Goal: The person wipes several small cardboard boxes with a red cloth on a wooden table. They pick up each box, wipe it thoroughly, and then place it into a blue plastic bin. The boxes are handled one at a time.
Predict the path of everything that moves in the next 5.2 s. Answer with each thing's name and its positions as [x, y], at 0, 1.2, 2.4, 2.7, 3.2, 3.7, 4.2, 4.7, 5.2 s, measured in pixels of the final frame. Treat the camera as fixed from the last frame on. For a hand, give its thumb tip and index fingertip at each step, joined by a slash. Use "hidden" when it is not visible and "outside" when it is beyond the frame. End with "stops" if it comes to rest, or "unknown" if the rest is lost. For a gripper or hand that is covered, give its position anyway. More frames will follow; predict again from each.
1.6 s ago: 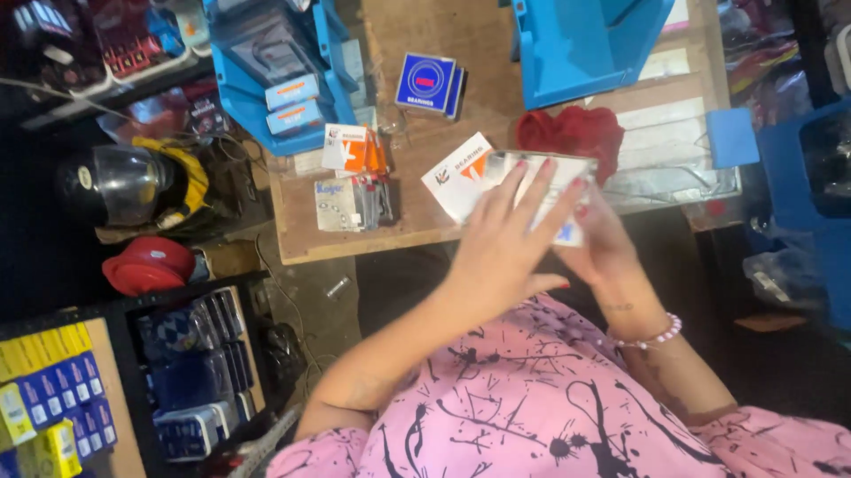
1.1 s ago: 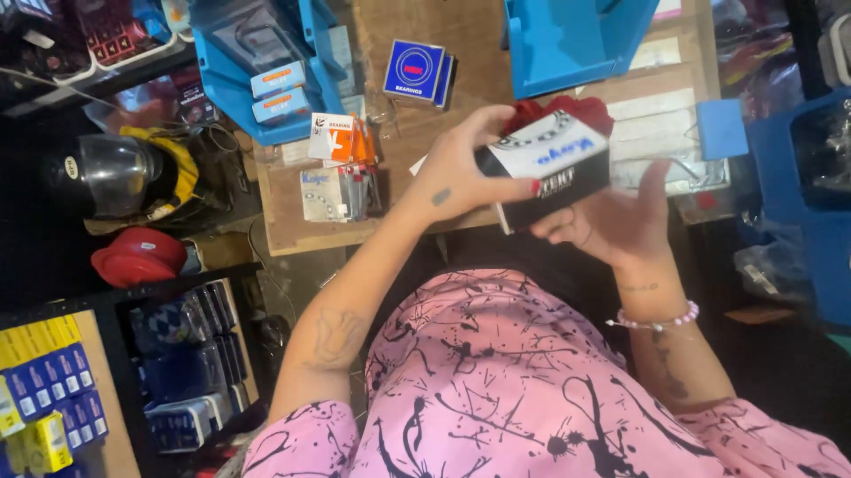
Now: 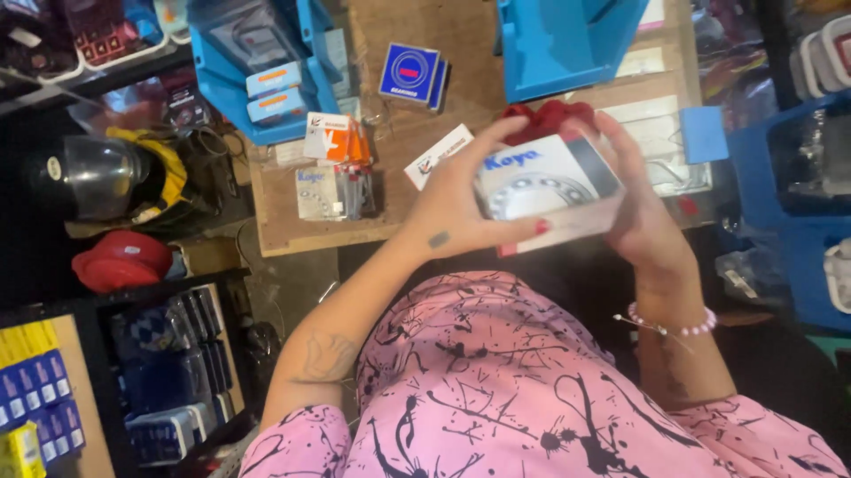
white and black Koyo bearing box: [548, 190] outside outside outside outside hidden hidden hidden hidden
large orange and white bearing box: [444, 159] [444, 159] [444, 159] [444, 159] [423, 188] [426, 192] [404, 201] [410, 195] [423, 191]
red cloth: [549, 121] [549, 121] [549, 121] [549, 121] [549, 121] [514, 187] [422, 187] [411, 170] [487, 215]
left hand: [536, 235]/[522, 126] [503, 38]/outside [503, 48]/outside [503, 48]/outside [511, 173]/[471, 105] [468, 218]/[409, 163] [464, 215]/[413, 167] [464, 213]/[419, 165] [471, 217]/[419, 167]
right hand: [622, 227]/[591, 119] [562, 16]/outside [533, 30]/outside outside outside [548, 172]/[549, 155] [452, 159]/[439, 124] [446, 144]/[448, 117] [543, 197]/[541, 189]

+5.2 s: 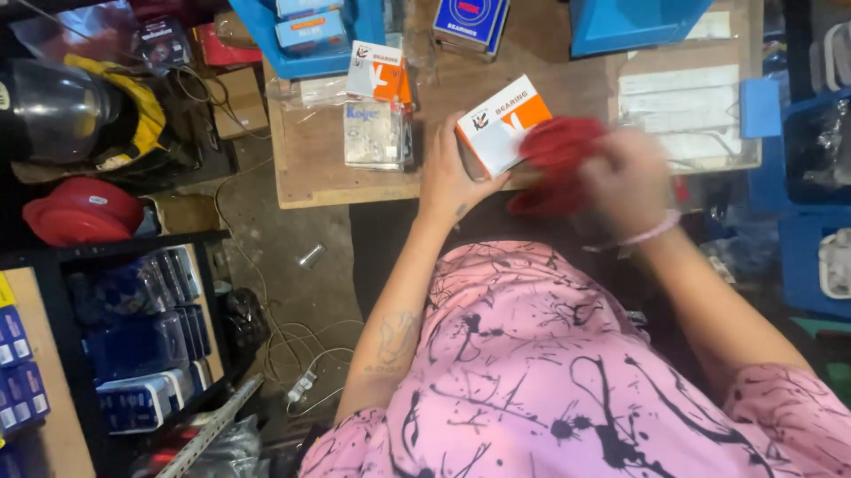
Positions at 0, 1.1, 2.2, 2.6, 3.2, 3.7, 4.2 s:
large orange and white bearing box: [505, 126] hidden [465, 141] [452, 164] [448, 187] [467, 155] [469, 174]
red cloth: [561, 163] [491, 149] [626, 114] [499, 137] [485, 139] [475, 192] [518, 184]
left hand: [506, 176]/[458, 114] [490, 171]/[470, 120] [489, 168]/[443, 101] [469, 198]/[420, 122] [477, 208]/[410, 134] [466, 196]/[442, 148] [476, 211]/[434, 139]
right hand: [594, 158]/[592, 148] [474, 90]/[460, 63] [732, 87]/[684, 54] [475, 152]/[476, 103] [498, 169]/[456, 155] [495, 213]/[478, 160] [533, 133]/[523, 129]

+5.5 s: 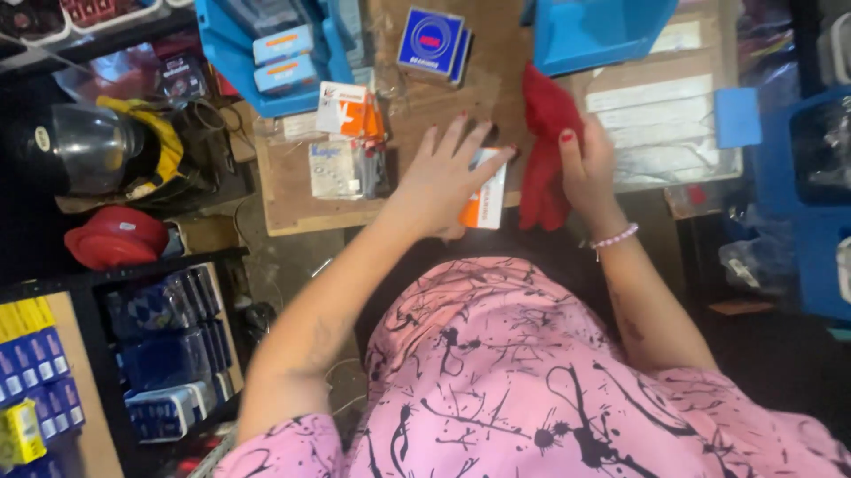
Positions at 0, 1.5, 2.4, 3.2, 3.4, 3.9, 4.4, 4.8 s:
large orange and white bearing box: [479, 190] [616, 22] [618, 30] [624, 26] [618, 30] [610, 6] outside outside
red cloth: [547, 149] [554, 153] [554, 167] [552, 160] [552, 159] [551, 166] [550, 153] [545, 154]
left hand: [451, 234]/[503, 154] [605, 56]/outside [622, 22]/[642, 2] [605, 69]/outside [607, 59]/[652, 4] [625, 35]/[654, 16] outside outside
right hand: [566, 128]/[557, 122] [584, 136]/[585, 117] [586, 142]/[579, 126] [583, 136]/[578, 124] [586, 139]/[578, 125] [578, 140]/[573, 127] stops

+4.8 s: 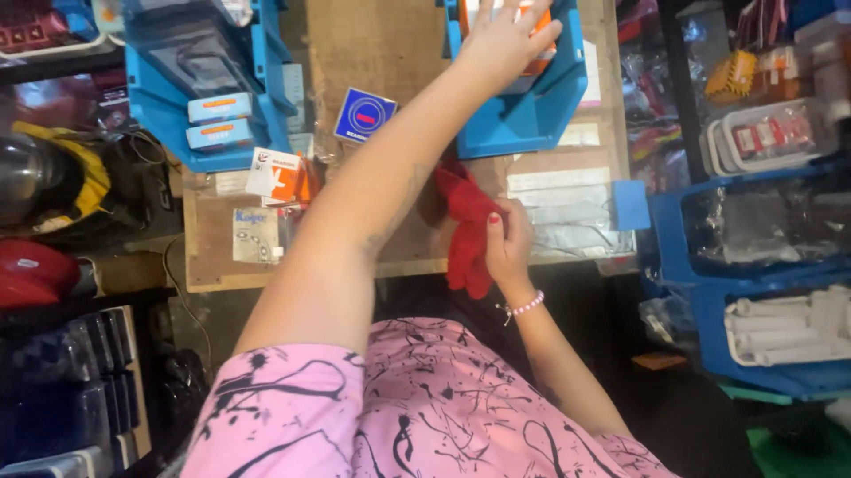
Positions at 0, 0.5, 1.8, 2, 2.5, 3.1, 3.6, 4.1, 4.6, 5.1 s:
large orange and white bearing box: [511, 32] [498, 58] hidden hidden hidden hidden hidden hidden hidden hidden
small blue NSK bearing box: [364, 114] [364, 114] [377, 258] [383, 256] [397, 252] [387, 257] [378, 262] [395, 255] [378, 288] [363, 280]
red cloth: [468, 228] [474, 231] [388, 217] [399, 239] [446, 254] [410, 232] [416, 233] [431, 247] [408, 258] [429, 294]
left hand: [542, 47]/[549, 29] [445, 169]/[433, 144] [405, 262]/[353, 224] [390, 261]/[355, 225] [423, 273]/[352, 229] [389, 264]/[352, 226] [391, 260]/[358, 228] [420, 273]/[358, 230] [389, 285]/[383, 245] [341, 284]/[357, 244]
right hand: [492, 219]/[491, 204] [473, 229]/[496, 204] [379, 261]/[369, 226] [389, 290]/[376, 261] [470, 236]/[464, 232] [373, 250]/[376, 252] [395, 263]/[381, 250] [440, 250]/[425, 238] [417, 302]/[384, 249] [467, 284]/[471, 261]

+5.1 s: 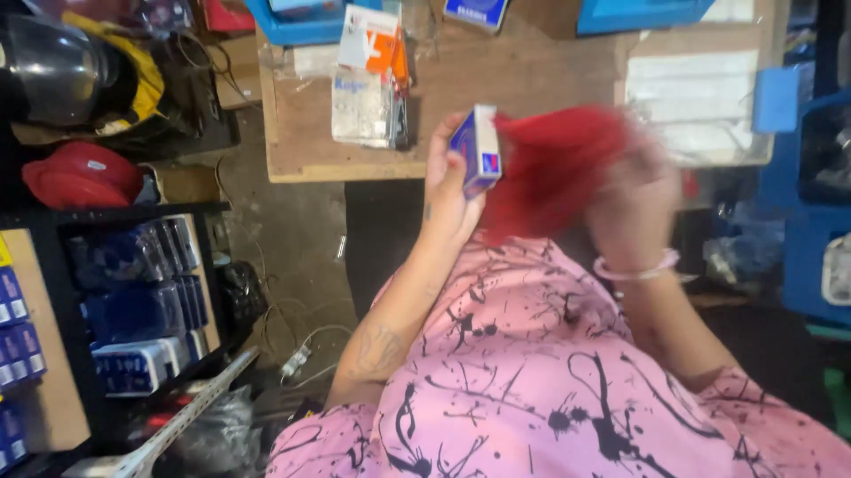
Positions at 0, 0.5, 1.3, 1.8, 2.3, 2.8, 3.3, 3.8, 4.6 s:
small blue NSK bearing box: [476, 150] [473, 156] [472, 171] [473, 184] [474, 171] [483, 163] [495, 171] [494, 162] [488, 122]
red cloth: [549, 170] [510, 158] [495, 203] [504, 199] [511, 176] [520, 162] [538, 146] [535, 150] [525, 146]
left hand: [450, 153]/[458, 118] [485, 163]/[468, 124] [464, 152]/[470, 135] [461, 153]/[469, 136] [465, 146]/[466, 133] [476, 142]/[475, 128] [487, 154]/[485, 131] [494, 144]/[489, 116] [462, 131]/[453, 96]
right hand: [603, 157]/[608, 132] [504, 174]/[513, 171] [482, 184]/[483, 154] [490, 180]/[485, 139] [494, 141]/[491, 123] [514, 114]/[502, 113] [550, 96]/[544, 75] [520, 111]/[513, 95] [548, 108]/[538, 75]

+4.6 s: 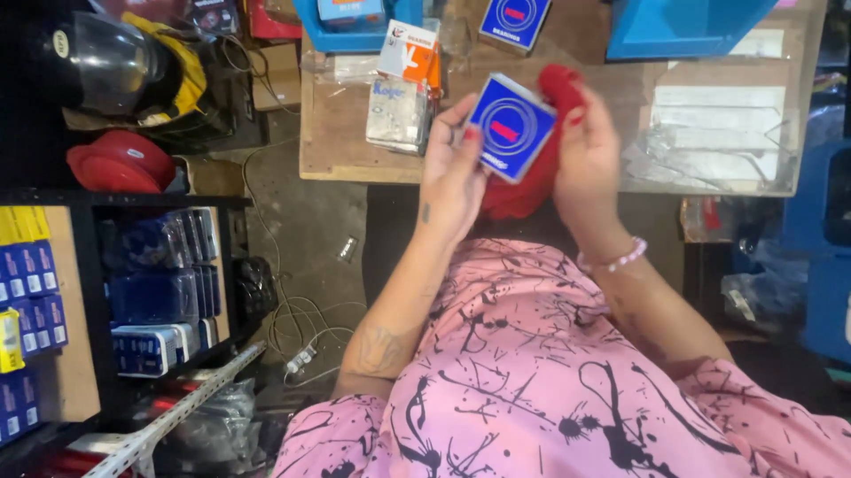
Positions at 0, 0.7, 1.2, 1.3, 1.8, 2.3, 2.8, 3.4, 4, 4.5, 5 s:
small blue NSK bearing box: [508, 127] [490, 160] [501, 147] [505, 137] [502, 165] [497, 130] [487, 142] [502, 144] [495, 140] [498, 132] [497, 140]
red cloth: [543, 153] [517, 143] [577, 138] [536, 161] [527, 136] [516, 122] [517, 150] [550, 150] [524, 158] [541, 139] [528, 162]
left hand: [481, 135]/[475, 101] [481, 121]/[483, 108] [497, 120]/[495, 98] [495, 109]/[500, 92] [507, 111]/[513, 97] [484, 87]/[505, 85] [444, 89]/[496, 75] [436, 110]/[512, 74] [445, 112]/[489, 100] [439, 107]/[481, 97] [453, 102]/[479, 111]
right hand: [567, 116]/[559, 85] [497, 140]/[516, 84] [614, 83]/[608, 51] [544, 149]/[545, 94] [525, 119]/[522, 78] [524, 142]/[511, 74] [533, 115]/[523, 48] [581, 117]/[570, 67] [512, 162]/[518, 115] [536, 143]/[549, 113] [523, 147]/[526, 145]

